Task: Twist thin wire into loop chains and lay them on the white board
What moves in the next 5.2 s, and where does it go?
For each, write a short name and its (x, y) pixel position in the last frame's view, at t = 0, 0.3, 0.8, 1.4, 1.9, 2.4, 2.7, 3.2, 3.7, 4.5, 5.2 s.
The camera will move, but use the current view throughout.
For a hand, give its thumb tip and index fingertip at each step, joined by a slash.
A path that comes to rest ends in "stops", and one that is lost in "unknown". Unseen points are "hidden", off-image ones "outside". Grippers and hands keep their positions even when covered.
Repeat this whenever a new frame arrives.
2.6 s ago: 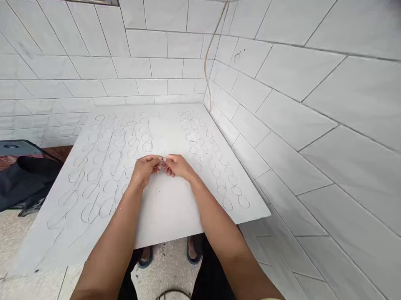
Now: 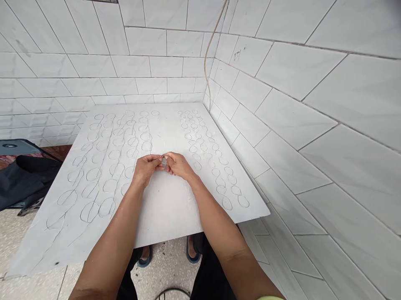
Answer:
left hand: (165, 159)/(163, 158) (166, 159)/(163, 159) (157, 153)/(149, 143) (153, 156)/(153, 150) (159, 156)/(153, 154) (157, 156)/(154, 165) (155, 156)/(155, 168) (154, 155)/(155, 144) (159, 156)/(161, 163) (161, 160)/(168, 157) (158, 165)/(163, 171)
right hand: (166, 157)/(162, 161) (164, 157)/(161, 158) (165, 158)/(164, 162) (162, 158)/(163, 166) (160, 160)/(162, 167) (164, 158)/(166, 165) (162, 157)/(164, 165) (162, 159)/(164, 166) (162, 157)/(164, 165) (169, 155)/(171, 162) (164, 159)/(168, 167)

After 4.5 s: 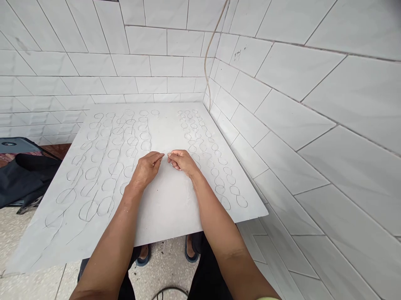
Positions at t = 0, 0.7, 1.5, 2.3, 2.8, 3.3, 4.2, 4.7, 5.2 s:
thin wire loop: (167, 157) (163, 160) stops
left hand: (160, 160)/(167, 157) (157, 164)/(162, 171) (153, 160)/(158, 163) (153, 154)/(156, 156) (154, 157)/(156, 160) (155, 158)/(158, 152) (158, 164)/(157, 160) (158, 162)/(156, 159) (154, 155)/(157, 156)
right hand: (168, 154)/(170, 162) (164, 159)/(167, 167) (165, 150)/(163, 162) (162, 154)/(163, 164) (161, 157)/(163, 162) (163, 157)/(162, 162) (163, 152)/(162, 160) (163, 151)/(162, 161) (165, 150)/(166, 161)

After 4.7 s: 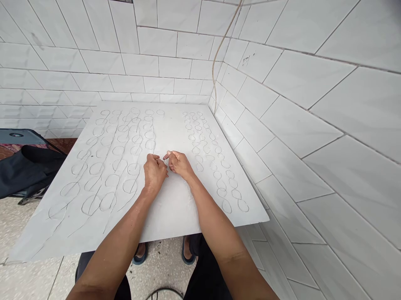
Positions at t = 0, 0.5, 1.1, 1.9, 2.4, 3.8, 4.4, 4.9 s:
thin wire loop: (164, 161) (166, 158) (167, 157) (160, 157) (163, 155) (167, 156) (169, 152) (177, 124)
left hand: (162, 161)/(160, 157) (158, 154)/(161, 155) (156, 153)/(160, 152) (155, 149)/(158, 151) (160, 149)/(164, 155) (168, 154)/(167, 155) (156, 151)/(157, 153) (175, 166)/(178, 165)
right hand: (168, 150)/(166, 160) (170, 149)/(170, 160) (171, 152)/(170, 159) (168, 153)/(164, 156) (167, 152)/(162, 157) (171, 149)/(168, 155) (172, 150)/(175, 159) (178, 124)/(178, 130)

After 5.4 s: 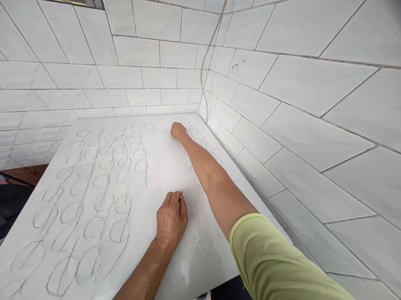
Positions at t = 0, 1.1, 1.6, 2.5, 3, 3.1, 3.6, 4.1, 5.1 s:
thin wire loop: (148, 127) (148, 127) (148, 127) (152, 160) hidden hidden hidden (165, 180) (167, 182)
left hand: (181, 199)/(183, 198) (182, 199)/(184, 199) (182, 200)/(184, 200) (180, 201)/(184, 202) (166, 191)/(168, 190) (165, 189)/(167, 189) (162, 186)/(164, 188) (162, 183)/(158, 174) (150, 179)/(149, 178)

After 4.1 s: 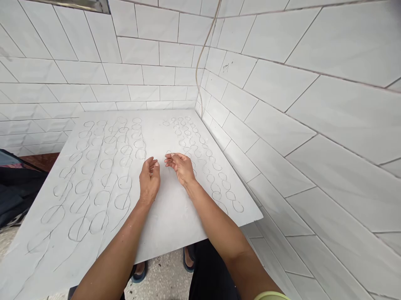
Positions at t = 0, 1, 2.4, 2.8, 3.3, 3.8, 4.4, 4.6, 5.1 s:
thin wire loop: (160, 163) (163, 164) (159, 166) (160, 165) (168, 170) (169, 165) (166, 161) (167, 159) (167, 164)
left hand: (158, 164)/(156, 158) (148, 160)/(147, 160) (156, 162)/(160, 162) (157, 161)/(158, 162) (169, 169)/(171, 172) (169, 169)/(171, 170) (164, 168)/(166, 168) stops
right hand: (172, 154)/(169, 157) (177, 151)/(173, 156) (160, 163)/(156, 171) (166, 159)/(160, 164) (168, 162)/(162, 168) (170, 160)/(171, 160) (171, 155)/(173, 157) (173, 152)/(175, 156) (179, 152)/(171, 149)

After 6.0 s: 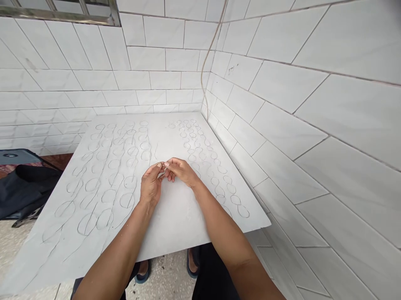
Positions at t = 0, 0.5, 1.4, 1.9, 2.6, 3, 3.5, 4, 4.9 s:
left hand: (162, 165)/(164, 165) (161, 166)/(164, 169) (164, 167)/(167, 169) (162, 164)/(163, 163) (156, 165)/(157, 171) (157, 168)/(159, 172) (155, 170)/(156, 166) (159, 172)/(157, 166) (156, 164)/(158, 165)
right hand: (166, 163)/(165, 169) (163, 165)/(162, 171) (166, 167)/(169, 176) (170, 168)/(174, 175) (165, 165)/(163, 169) (166, 166)/(165, 171) stops

